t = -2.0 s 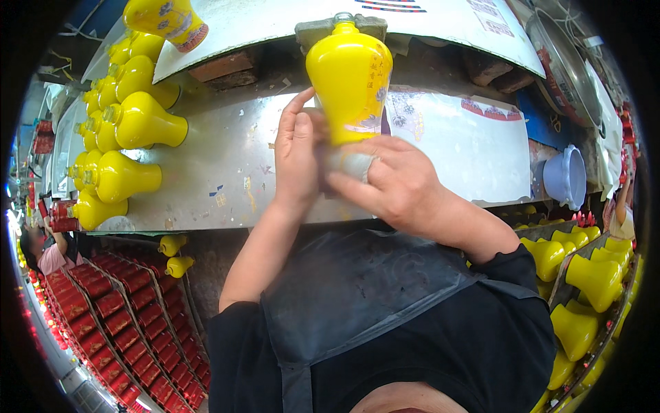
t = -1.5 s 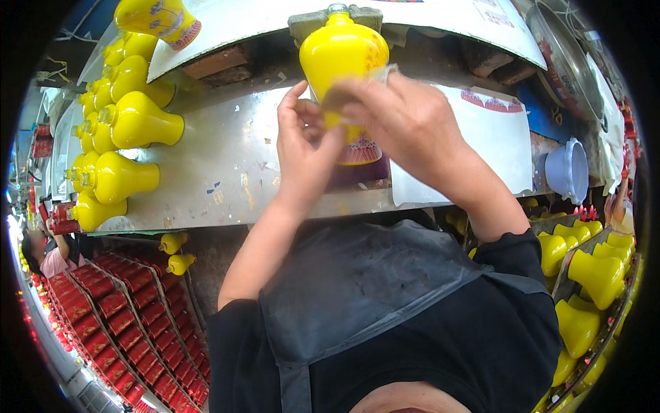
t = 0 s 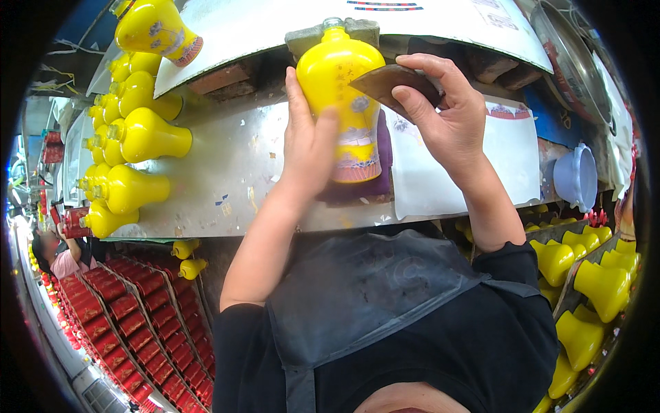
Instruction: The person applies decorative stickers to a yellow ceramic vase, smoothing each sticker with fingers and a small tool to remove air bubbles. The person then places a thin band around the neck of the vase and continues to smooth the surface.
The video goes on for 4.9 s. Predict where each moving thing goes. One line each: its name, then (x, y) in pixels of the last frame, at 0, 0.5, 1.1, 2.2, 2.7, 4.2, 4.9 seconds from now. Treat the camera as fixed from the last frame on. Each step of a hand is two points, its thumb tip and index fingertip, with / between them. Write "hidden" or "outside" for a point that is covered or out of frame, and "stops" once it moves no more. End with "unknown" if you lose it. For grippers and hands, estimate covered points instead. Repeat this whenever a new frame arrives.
brown flat scraper: (392, 85) (380, 37) (352, 39) (383, 52) (353, 133) (379, 116) (394, 87)
left hand: (340, 109)/(291, 72) (342, 118)/(285, 72) (345, 85)/(302, 55) (311, 56)/(315, 47) (313, 72)/(296, 43) (374, 164)/(322, 107) (374, 164)/(319, 103)
right hand: (395, 93)/(398, 63) (377, 54)/(368, 26) (354, 28)/(343, 12) (394, 80)/(382, 60) (389, 138)/(385, 132) (377, 112)/(382, 89) (392, 83)/(402, 61)

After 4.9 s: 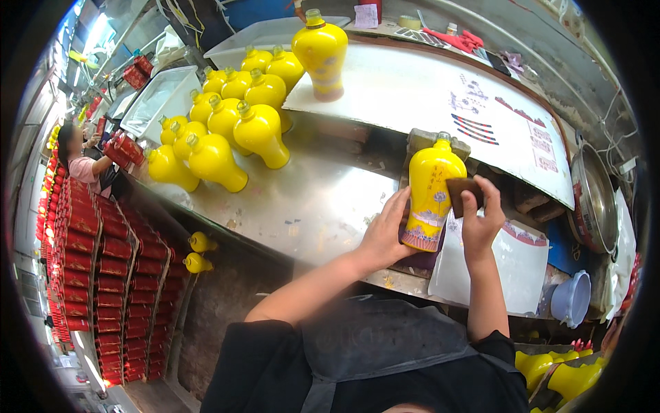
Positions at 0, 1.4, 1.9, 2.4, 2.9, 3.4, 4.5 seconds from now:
yellow ceramic vase with decals: (432, 192) (431, 193) (434, 190) (435, 191) (432, 192) (420, 197) (359, 212)
brown flat scraper: (463, 195) (464, 144) (427, 212) (484, 140) (484, 178) (453, 235) (403, 265)
left hand: (425, 246)/(408, 186) (430, 151)/(421, 145) (419, 150)/(427, 147) (421, 154)/(428, 149) (412, 151)/(424, 150) (389, 152)/(411, 151) (330, 210)/(336, 180)
right hand: (462, 192)/(474, 179) (465, 145)/(466, 134) (431, 228)/(429, 215) (484, 136)/(482, 120) (487, 155)/(478, 156) (447, 188)/(450, 168) (379, 244)/(389, 186)

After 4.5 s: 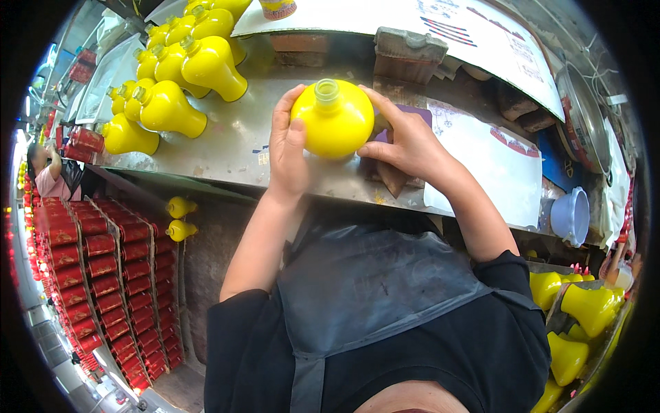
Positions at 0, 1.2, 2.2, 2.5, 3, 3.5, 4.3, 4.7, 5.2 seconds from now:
yellow ceramic vase with decals: (332, 120) (323, 129) (417, 96) (419, 93) (411, 93) (410, 91) (428, 78) stops
brown flat scraper: (393, 173) (385, 196) (432, 161) (443, 152) (472, 93) (476, 96) (475, 98) (469, 87) (467, 79)
left hand: (298, 120)/(300, 89) (317, 112)/(307, 83) (396, 48)/(401, 40) (390, 55)/(396, 50) (417, 116)/(368, 65) (413, 106)/(366, 66) (393, 66)/(366, 29) (403, 55)/(388, 24) (411, 24)/(417, 24)
right hand: (362, 153)/(362, 90) (359, 166)/(357, 116) (419, 113)/(411, 88) (437, 99)/(423, 98) (478, 56)/(472, 49) (479, 58)/(472, 57) (473, 60)/(465, 53) (461, 50)/(457, 48) (455, 50)/(455, 51)

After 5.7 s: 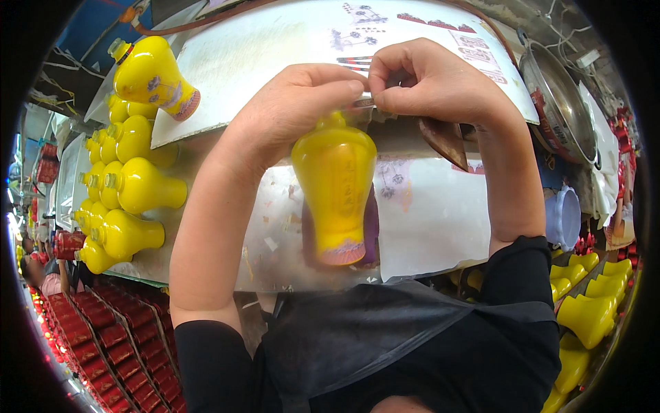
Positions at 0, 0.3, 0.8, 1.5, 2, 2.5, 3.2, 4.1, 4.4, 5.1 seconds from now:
brown flat scraper: (443, 141) (422, 152) (402, 175) (398, 182) (403, 189) stops
thin patterned decal band: (363, 102) (348, 106) (344, 122) (342, 125) (345, 135) (345, 140) stops
left hand: (358, 89)/(367, 91) (335, 108)/(327, 111) (322, 122)/(311, 130) (320, 122)/(311, 131) (316, 134)/(312, 139) stops
right hand: (383, 101)/(386, 99) (360, 112)/(368, 112) (362, 120)/(368, 128) (362, 124)/(368, 134) (366, 127)/(369, 138) (365, 136)/(371, 144) (360, 138)/(369, 141) stops

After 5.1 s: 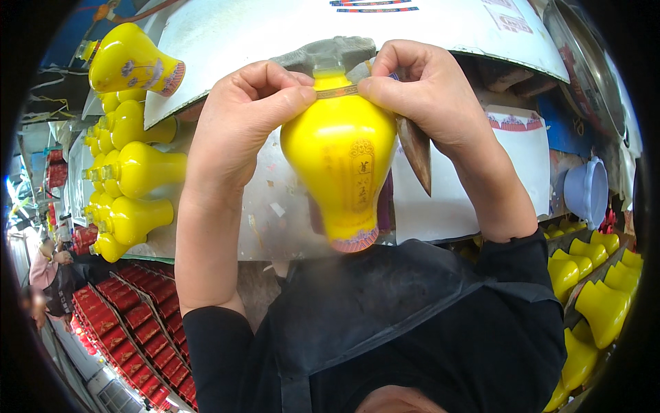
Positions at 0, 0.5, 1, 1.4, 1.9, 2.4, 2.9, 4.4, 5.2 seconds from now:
brown flat scraper: (415, 153) (414, 151) (416, 155) (415, 155) (419, 141) (417, 146) (425, 156) (432, 156) (442, 154)
thin patterned decal band: (336, 92) (336, 91) (337, 94) (336, 95) (335, 94) (336, 98) (341, 98) (346, 107) (345, 114)
left hand: (308, 91)/(299, 96) (308, 92)/(297, 97) (309, 94)/(297, 100) (307, 95)/(296, 102) (310, 97)/(299, 104) (315, 100)/(304, 107) (313, 102)/(304, 108) (318, 106)/(306, 108) (316, 115)/(304, 114)
right hand: (358, 87)/(371, 89) (356, 87)/(369, 89) (360, 89)/(373, 92) (359, 88)/(373, 93) (369, 68)/(361, 66) (340, 81)/(353, 72) (361, 89)/(363, 86) (369, 98)/(376, 96) (376, 90)/(361, 78)

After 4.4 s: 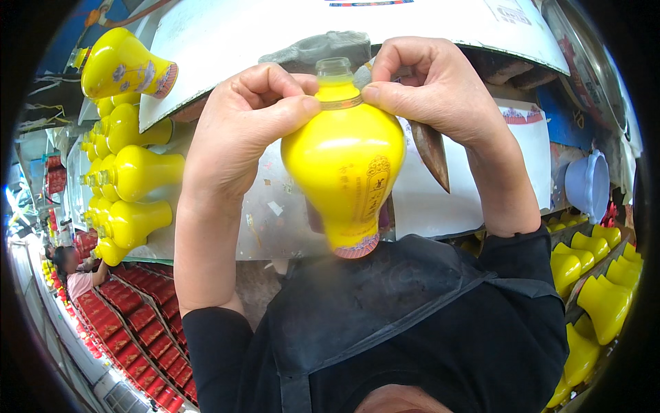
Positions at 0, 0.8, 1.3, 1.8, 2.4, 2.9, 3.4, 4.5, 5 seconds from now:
yellow ceramic vase with decals: (344, 161) (344, 165) (340, 173) (338, 198) (343, 183) (325, 158) (332, 147) stops
brown flat scraper: (430, 152) (441, 150) (432, 163) (430, 192) (444, 216) (410, 173) (406, 151) (412, 194) (398, 201)
thin patterned decal band: (340, 103) (339, 111) (327, 122) (324, 143) (341, 115) (309, 79) (319, 66) stops
left hand: (311, 104)/(299, 106) (309, 113)/(296, 112) (293, 112)/(298, 84) (297, 142)/(305, 86) (258, 146)/(274, 86) (255, 108)/(314, 87) (259, 93)/(323, 77) (317, 173)/(286, 134) (331, 182)/(289, 135)
right hand: (364, 93)/(371, 91) (371, 85)/(356, 73) (353, 114)/(339, 98) (348, 136)/(334, 110) (392, 186)/(353, 108) (350, 114)/(338, 95) (357, 81)/(348, 102) (373, 135)/(367, 96) (361, 154)/(377, 92)

